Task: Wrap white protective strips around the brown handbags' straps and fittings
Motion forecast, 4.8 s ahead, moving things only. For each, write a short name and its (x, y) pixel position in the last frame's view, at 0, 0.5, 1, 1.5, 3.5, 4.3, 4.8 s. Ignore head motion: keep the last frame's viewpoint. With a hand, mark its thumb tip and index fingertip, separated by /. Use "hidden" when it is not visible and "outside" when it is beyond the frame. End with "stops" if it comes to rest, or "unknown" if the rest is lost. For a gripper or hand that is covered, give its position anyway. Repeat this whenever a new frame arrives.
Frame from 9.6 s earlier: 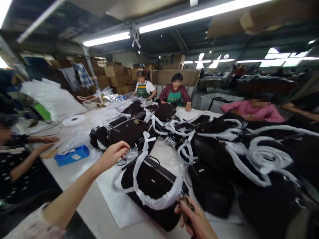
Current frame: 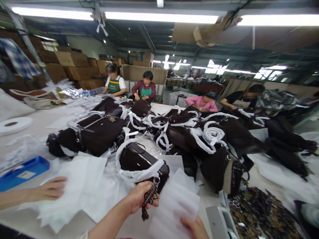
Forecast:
gold and brown tassel charm: (149, 198) (152, 193) (154, 190) (156, 201) (150, 198) (152, 200) (153, 203)
white protective wrapping sheet: (174, 208) (168, 210) (156, 214) (156, 227) (147, 211) (145, 195) (145, 201)
left hand: (155, 183)/(155, 187) (156, 192)/(154, 189) (156, 188)/(153, 186) (158, 191)/(155, 195) (150, 187)/(149, 185) (152, 182)/(153, 182) (158, 189)/(158, 183)
right hand: (183, 218)/(179, 207) (179, 229)/(170, 211) (164, 205)/(159, 197) (164, 188)/(155, 191) unknown

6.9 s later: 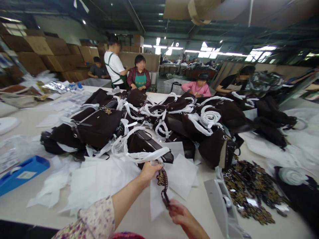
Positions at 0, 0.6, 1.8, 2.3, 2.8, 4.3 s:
gold and brown tassel charm: (163, 183) (163, 182) (161, 184) (155, 210) hidden (158, 198)
white protective wrapping sheet: (160, 194) (156, 197) (152, 201) (155, 189) (153, 176) (158, 187)
left hand: (164, 166)/(162, 162) (163, 168)/(161, 165) (162, 170)/(161, 168) (161, 170)/(160, 169) (160, 169)/(161, 169) (154, 183)/(160, 173)
right hand: (173, 219)/(167, 205) (168, 189)/(171, 182) (162, 183)/(167, 176) (163, 185)/(161, 170) (158, 185)/(161, 172) (162, 179)/(161, 177)

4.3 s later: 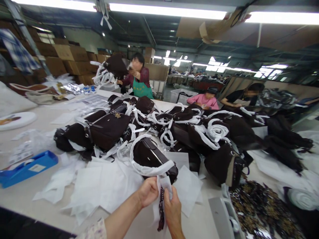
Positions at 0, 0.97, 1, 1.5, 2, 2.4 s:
gold and brown tassel charm: (161, 207) (159, 212) (159, 213) (157, 218) (156, 220) (154, 221)
white protective wrapping sheet: (162, 196) (160, 201) (160, 201) (160, 201) (157, 213) (155, 212)
left hand: (159, 191)/(165, 182) (163, 188)/(167, 187) (163, 187)/(167, 187) (165, 186)/(167, 187) (164, 185)/(165, 188) (163, 188)/(164, 188)
right hand: (167, 189)/(165, 187) (164, 191)/(161, 190) (164, 191)/(161, 191) (162, 194)/(161, 189) unknown

